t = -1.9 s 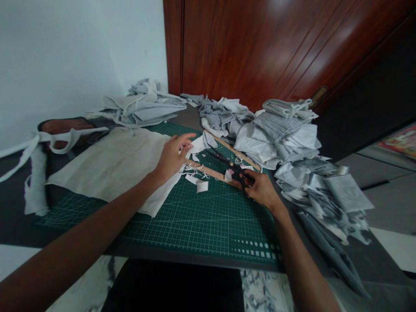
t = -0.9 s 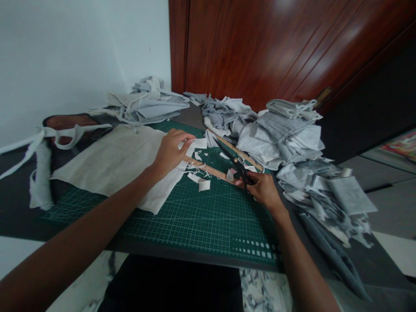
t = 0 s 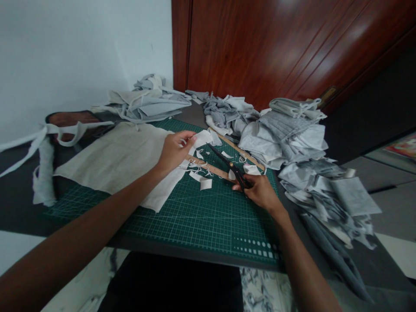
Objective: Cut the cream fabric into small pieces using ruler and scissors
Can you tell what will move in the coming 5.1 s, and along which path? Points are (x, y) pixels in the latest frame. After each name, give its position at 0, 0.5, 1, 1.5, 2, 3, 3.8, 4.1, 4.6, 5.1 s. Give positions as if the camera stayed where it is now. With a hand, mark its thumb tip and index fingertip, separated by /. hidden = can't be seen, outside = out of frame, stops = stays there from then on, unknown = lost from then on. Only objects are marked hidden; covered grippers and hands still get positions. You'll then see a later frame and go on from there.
black tailor's scissors: (231, 166) (235, 164) (233, 165) (239, 160) (233, 166) stops

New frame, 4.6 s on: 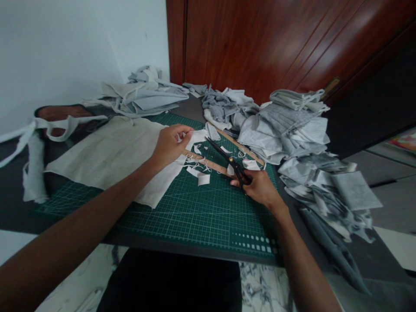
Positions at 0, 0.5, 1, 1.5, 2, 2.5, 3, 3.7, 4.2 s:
black tailor's scissors: (231, 160) (231, 160) (232, 160) (233, 160) (231, 161) (231, 159) (231, 160) (232, 160) (240, 156)
left hand: (192, 133)/(194, 134) (192, 133)/(194, 134) (192, 133)/(194, 134) (191, 134)/(194, 134) (193, 134)/(195, 135) (194, 135)/(196, 136) (194, 134)/(195, 135) (198, 137)/(199, 139) (200, 138)/(200, 141)

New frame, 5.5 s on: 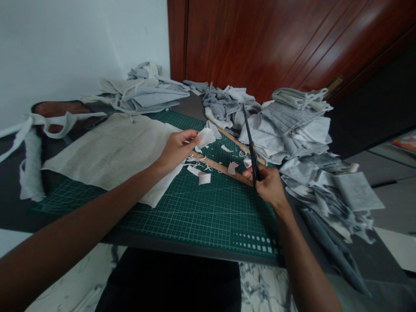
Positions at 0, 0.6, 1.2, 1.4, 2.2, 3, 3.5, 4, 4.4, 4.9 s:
black tailor's scissors: (252, 150) (232, 160) (245, 152) (236, 158) (239, 156) (231, 160) (232, 159) (240, 153) (230, 160) (229, 161)
small cream fabric piece: (206, 137) (206, 140) (206, 139) (206, 138) (206, 141) (197, 137) (205, 144) stops
right hand: (239, 173)/(244, 178) (228, 183)/(240, 186) (236, 174)/(243, 181) (232, 181)/(243, 184) (233, 179)/(243, 183) (229, 182)/(243, 184) (229, 181)/(243, 184) (234, 176)/(240, 181) (229, 184)/(238, 186) (227, 185)/(236, 187)

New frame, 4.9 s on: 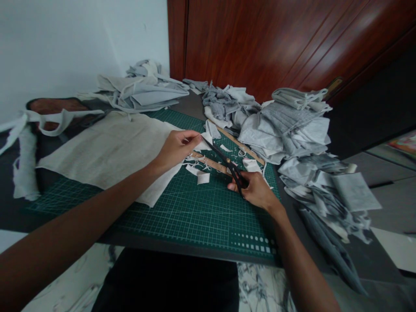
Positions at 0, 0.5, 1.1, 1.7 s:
black tailor's scissors: (228, 161) (237, 155) (229, 160) (239, 154)
small cream fabric piece: (203, 142) (206, 142) (201, 133) (205, 137)
right hand: (226, 185)/(235, 187) (231, 176)/(236, 182) (225, 185)/(234, 187) (232, 179)/(237, 183)

